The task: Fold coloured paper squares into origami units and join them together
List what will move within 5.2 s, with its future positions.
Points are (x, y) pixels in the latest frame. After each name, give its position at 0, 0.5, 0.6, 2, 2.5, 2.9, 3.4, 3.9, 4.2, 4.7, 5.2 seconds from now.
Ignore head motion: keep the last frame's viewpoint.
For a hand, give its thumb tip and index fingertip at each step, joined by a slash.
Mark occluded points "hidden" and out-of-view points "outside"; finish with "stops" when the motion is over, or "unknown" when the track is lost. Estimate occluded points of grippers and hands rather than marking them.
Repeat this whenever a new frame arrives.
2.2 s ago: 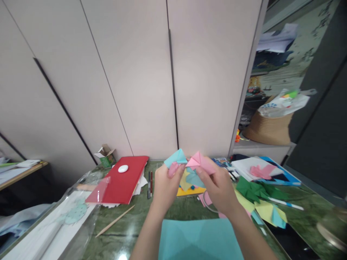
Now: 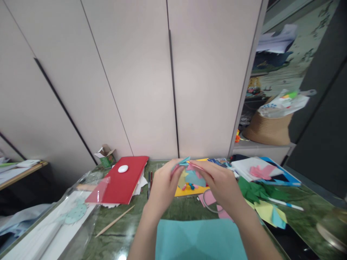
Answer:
left hand: (182, 166)/(190, 162) (180, 166)/(186, 165) (180, 165)/(185, 170) (182, 166)/(187, 166) (186, 171)/(192, 166) (187, 170)/(193, 167) (181, 165)/(183, 164) (178, 164)/(177, 170) (183, 166)/(183, 170) (182, 168)/(184, 167) (181, 172)/(184, 163)
right hand: (199, 168)/(188, 165) (200, 164)/(196, 168) (200, 163)/(200, 172) (207, 162)/(218, 162) (205, 161)/(207, 159) (203, 162)/(208, 164) (203, 164)/(201, 163) (201, 169)/(194, 170) (201, 170)/(192, 170) (196, 173)/(187, 173) (194, 175)/(186, 176)

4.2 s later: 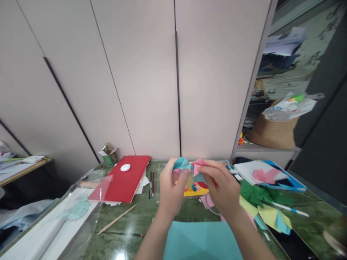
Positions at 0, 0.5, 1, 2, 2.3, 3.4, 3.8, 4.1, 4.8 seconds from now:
pink, blue and yellow joined origami units: (190, 169) (191, 169) (190, 170) (193, 173) (194, 174) (193, 172) (195, 169) stops
left hand: (188, 167)/(188, 171) (187, 169)/(189, 168) (186, 173)/(189, 163) (183, 170)/(191, 168) (185, 170)/(191, 166) (182, 166)/(177, 162) (185, 168)/(189, 164) (186, 168)/(192, 163) (188, 168)/(196, 167)
right hand: (206, 172)/(197, 171) (201, 174)/(192, 173) (199, 176)/(190, 176) (202, 173)/(193, 175) (201, 171)/(194, 174) (205, 169)/(199, 173) (206, 167)/(199, 170) (205, 169)/(200, 172) (205, 165)/(201, 165)

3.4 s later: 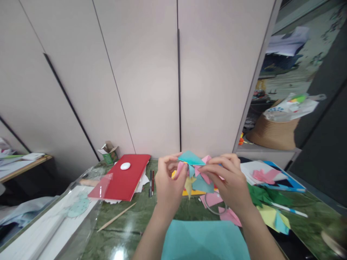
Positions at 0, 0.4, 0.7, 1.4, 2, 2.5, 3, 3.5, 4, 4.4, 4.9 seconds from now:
left hand: (183, 165)/(178, 161) (186, 167)/(190, 164) (187, 167)/(193, 163) (188, 167)/(197, 166) (194, 168)/(194, 165) (191, 167)/(192, 169) (191, 167)/(191, 169) (189, 167)/(189, 171) (187, 168)/(189, 171) (187, 170)/(188, 174) (189, 174)/(189, 177)
right hand: (206, 169)/(199, 173) (207, 167)/(200, 169) (206, 168)/(200, 171) (206, 164)/(202, 165) (207, 164)/(203, 165) (203, 167)/(200, 169) (203, 167)/(199, 169) (207, 171)/(196, 171) (203, 176)/(195, 173) (207, 183)/(197, 177) (210, 187)/(200, 181)

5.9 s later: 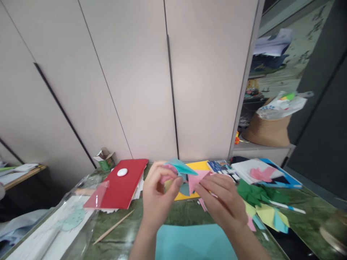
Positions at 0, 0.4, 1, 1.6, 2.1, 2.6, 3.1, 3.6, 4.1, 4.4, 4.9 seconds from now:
pink, blue and yellow joined origami units: (187, 178) (184, 177) (190, 183) (182, 176) (181, 178) (179, 178) (182, 179) stops
left hand: (178, 177)/(176, 180) (178, 177)/(177, 181) (184, 179)/(184, 182) (172, 168)/(170, 173) (173, 170)/(171, 174) (170, 169)/(167, 174) (171, 168)/(167, 173) (169, 179)/(166, 180) (168, 186)/(168, 182) (172, 184)/(169, 184) (179, 176)/(176, 181)
right hand: (203, 192)/(193, 190) (206, 175)/(200, 176) (202, 170)/(196, 174) (195, 188)/(195, 168) (198, 179)/(193, 179) (197, 186)/(195, 183) (197, 174)/(193, 170) (197, 177)/(193, 175) (198, 178)/(195, 182) (200, 174)/(197, 176) (202, 176)/(197, 181)

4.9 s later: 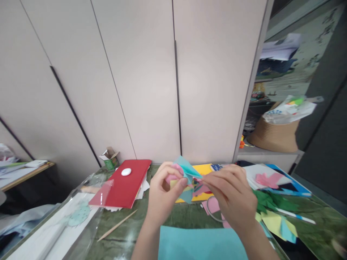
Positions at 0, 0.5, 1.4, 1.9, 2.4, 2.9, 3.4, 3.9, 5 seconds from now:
pink, blue and yellow joined origami units: (189, 179) (189, 178) (189, 179) (194, 188) (189, 176) (189, 176) (189, 176) (190, 175) (187, 173)
left hand: (185, 178)/(182, 182) (186, 178)/(184, 182) (181, 177)/(179, 181) (182, 189)/(186, 195) (184, 177)/(183, 180) (184, 170)/(182, 176) (184, 170)/(184, 174) (185, 176)/(185, 178) (181, 170)/(183, 169)
right hand: (208, 179)/(203, 183) (208, 188)/(201, 182) (211, 199)/(200, 196) (214, 199)/(205, 195) (210, 183)/(204, 182) (204, 175)/(201, 175) (203, 176)/(199, 176) (208, 184)/(202, 183) (206, 177)/(200, 174)

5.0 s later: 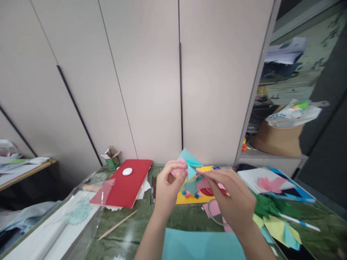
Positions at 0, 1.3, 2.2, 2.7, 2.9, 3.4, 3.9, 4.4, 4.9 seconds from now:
pink, blue and yellow joined origami units: (190, 173) (202, 182) (199, 182) (200, 186) (200, 189) (199, 189) (198, 189) (200, 193) (200, 195)
left hand: (185, 171)/(187, 169) (188, 184)/(184, 181) (190, 173)/(187, 168) (192, 178)/(198, 177) (191, 178)/(196, 172) (192, 175)/(192, 173) (192, 177)/(195, 171) (193, 181)/(197, 174) (195, 183)/(199, 177)
right hand: (210, 178)/(204, 175) (215, 197)/(210, 199) (214, 174)/(213, 175) (213, 175)/(210, 176) (213, 177)/(210, 177) (211, 184)/(204, 183) (211, 180)/(207, 176) (210, 181)/(209, 177) (208, 182)/(205, 179)

